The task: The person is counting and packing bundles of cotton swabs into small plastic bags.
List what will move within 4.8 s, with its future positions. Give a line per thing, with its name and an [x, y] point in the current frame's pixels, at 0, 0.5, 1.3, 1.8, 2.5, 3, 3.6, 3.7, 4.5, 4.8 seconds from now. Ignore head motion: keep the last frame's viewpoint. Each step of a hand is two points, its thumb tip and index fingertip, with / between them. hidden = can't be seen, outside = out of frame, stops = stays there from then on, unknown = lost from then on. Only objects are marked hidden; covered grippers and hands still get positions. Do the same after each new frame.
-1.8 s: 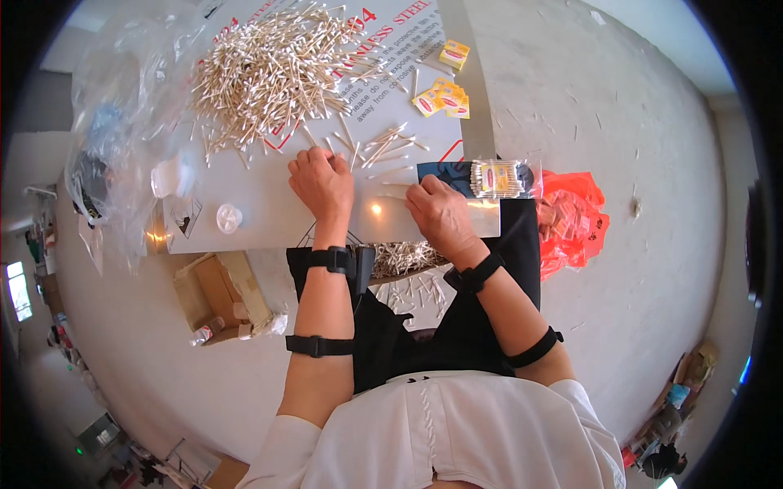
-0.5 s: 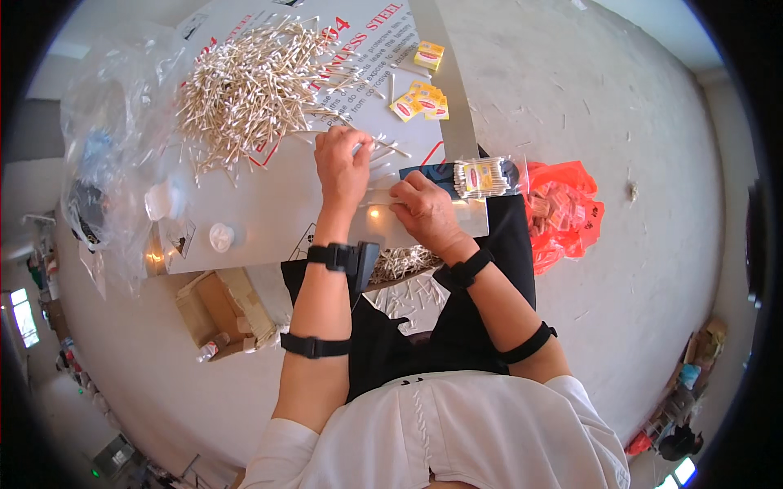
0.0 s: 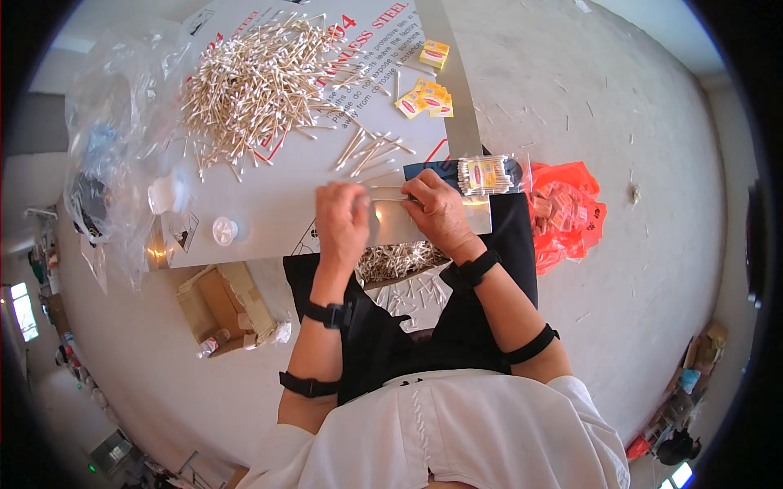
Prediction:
small bunch of wooden cotton swabs: [369, 154] [388, 154] [387, 177] [394, 181] [389, 179] [391, 177] [392, 182] stops
left hand: [372, 205]/[368, 197] [374, 153]/[374, 147] [362, 171]/[365, 169] [413, 196]/[378, 155] [375, 180]/[345, 148] [360, 161]/[351, 136] [381, 210]/[384, 206] [386, 214]/[385, 202] [380, 187]/[356, 156] [372, 170]/[369, 150]
right hand: [407, 203]/[408, 192] [405, 203]/[408, 199] [421, 153]/[420, 150] [411, 159]/[402, 157] [431, 169]/[427, 147] [410, 154]/[404, 135] [425, 156]/[416, 146] [425, 157]/[416, 147] [430, 155]/[419, 144] [418, 158]/[419, 144]

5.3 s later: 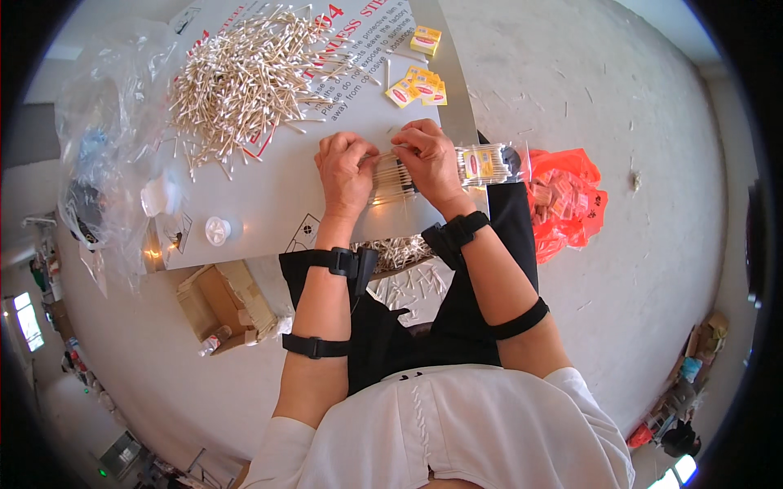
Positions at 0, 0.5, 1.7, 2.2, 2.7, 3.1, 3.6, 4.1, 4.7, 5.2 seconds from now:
left hand: [373, 159]/[373, 153] [412, 198]/[386, 149] [316, 183]/[314, 161] [337, 195]/[337, 178] [363, 198]/[349, 174] [414, 204]/[381, 154] unknown
right hand: [399, 151]/[397, 141] [419, 149]/[417, 145] [438, 155]/[431, 135] [416, 216]/[409, 202] [420, 208]/[412, 194] [428, 192]/[426, 186] [421, 187]/[418, 182] [420, 187]/[418, 180] [415, 177]/[414, 172] [415, 171]/[414, 167]

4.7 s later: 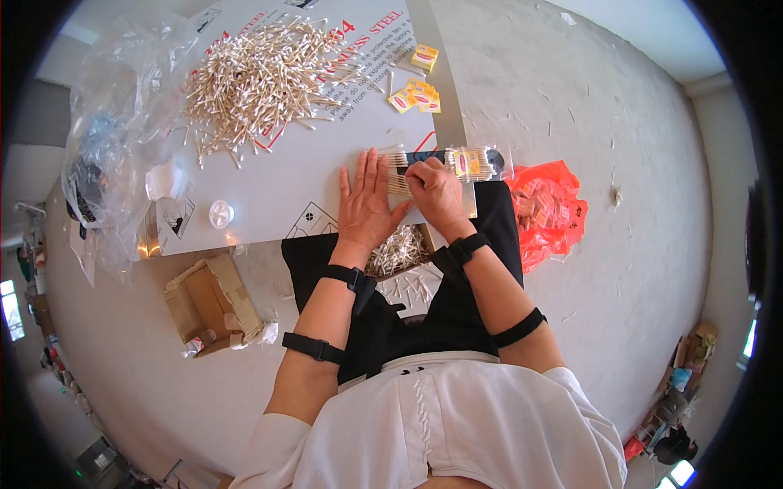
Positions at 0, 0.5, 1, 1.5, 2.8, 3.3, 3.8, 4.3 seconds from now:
small bunch of wooden cotton swabs: [393, 171] [393, 172] [394, 172] [395, 179] [401, 174] [405, 171] [413, 169] [425, 167]
loose pair of cotton swabs: hidden hidden [392, 151] [384, 143] [377, 131] stops
right hand: [410, 176]/[410, 172] [411, 171]/[409, 168] [410, 165]/[407, 157] [402, 137]/[407, 135] [395, 129]/[393, 119] [422, 165]/[419, 145] [429, 151]/[419, 137] [443, 160]/[443, 135]

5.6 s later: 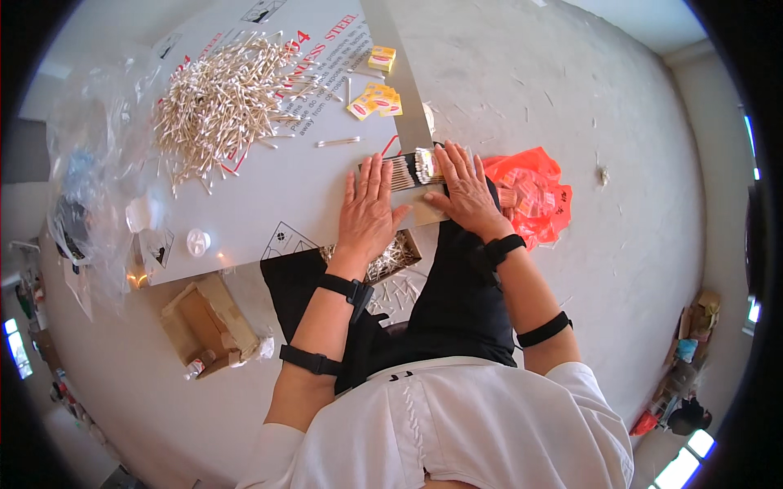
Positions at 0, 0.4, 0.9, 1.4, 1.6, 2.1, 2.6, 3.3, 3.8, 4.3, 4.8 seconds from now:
clear plastic bag of cotton swabs with yellow label: [445, 165] [440, 165] [437, 165] [442, 163] [450, 159] [459, 160] [450, 159] [450, 160] [451, 158] [450, 157] [481, 162]
small bunch of wooden cotton swabs: [396, 172] [404, 170] [403, 170] [419, 166] hidden hidden hidden hidden hidden hidden hidden
left hand: [406, 205]/[385, 161] [424, 200]/[405, 155] [386, 162]/[369, 136] [411, 149]/[395, 128] [428, 149]/[410, 126] [422, 133]/[416, 114] [435, 186]/[407, 148] [436, 197]/[409, 153] [441, 206]/[413, 163] unknown
right hand: [425, 198]/[440, 148] [427, 196]/[440, 148] [469, 170]/[463, 166] [448, 152]/[442, 141] [442, 151]/[436, 140] [430, 153]/[426, 142] [453, 146]/[444, 134] [444, 148]/[433, 135] [451, 146]/[437, 134] [451, 144]/[439, 133] [491, 150]/[482, 143]

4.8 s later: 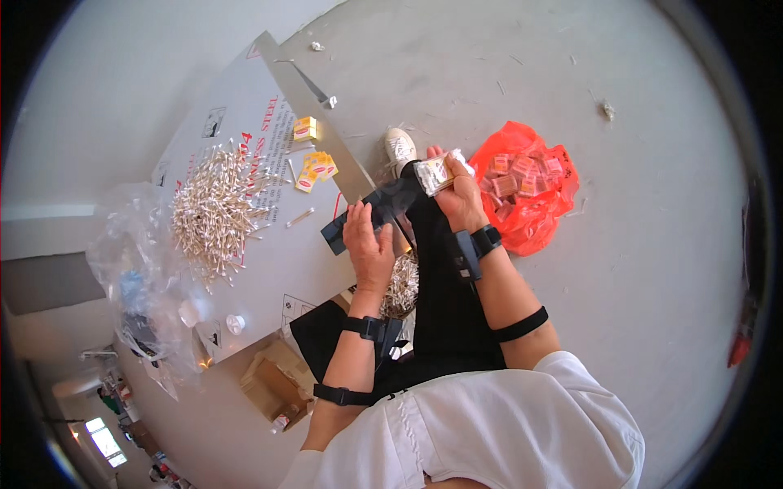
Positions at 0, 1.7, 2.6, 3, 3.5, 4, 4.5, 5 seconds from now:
clear plastic bag of cotton swabs with yellow label: [440, 172] [371, 263] [371, 261] [357, 246] [354, 242] [361, 246] stops
left hand: [385, 224]/[367, 203] [355, 278]/[351, 263] [353, 259]/[349, 259] [344, 241]/[339, 242] [346, 236]/[348, 237] [349, 241]/[353, 236] [358, 243]/[358, 239] [357, 245]/[357, 242]
right hand: [449, 153]/[441, 150] [370, 239]/[358, 246] [366, 236]/[355, 243] [367, 237]/[373, 227] [355, 240]/[356, 232] [359, 246]/[359, 235] [363, 246]/[363, 240] [371, 243]/[373, 240]

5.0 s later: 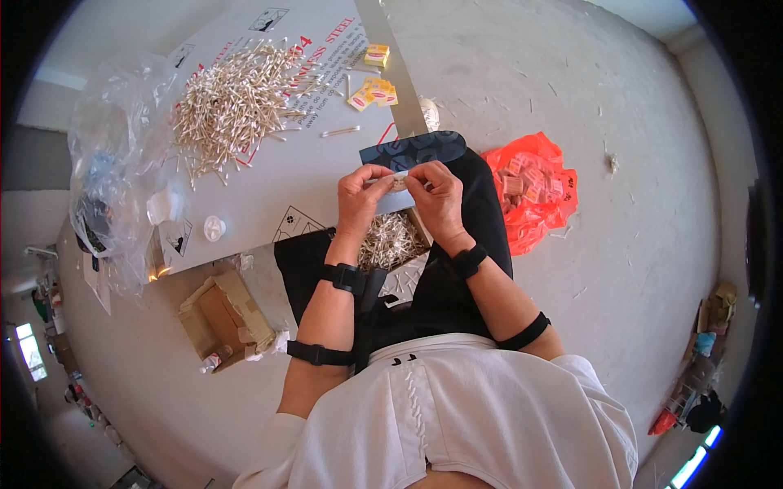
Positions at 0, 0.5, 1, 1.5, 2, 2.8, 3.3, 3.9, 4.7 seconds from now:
clear plastic bag of cotton swabs with yellow label: [398, 183] [395, 182] [393, 181] [388, 184] [386, 184] [383, 185] [385, 183] [383, 174] [377, 176]
left hand: [393, 177]/[392, 176] [405, 181]/[401, 175] [406, 178]/[402, 172] [389, 176]/[391, 174] [375, 188]/[373, 185] [378, 188]/[377, 177] [373, 179]/[371, 179] [376, 172]/[375, 172] [373, 212]/[378, 187]
right hand: [408, 180]/[412, 178] [412, 189]/[408, 178] [402, 188]/[402, 178] [400, 184]/[397, 178] [401, 181]/[400, 176] [396, 187]/[395, 179] [400, 178]/[399, 176] [395, 172]/[396, 170] [393, 212]/[393, 208]

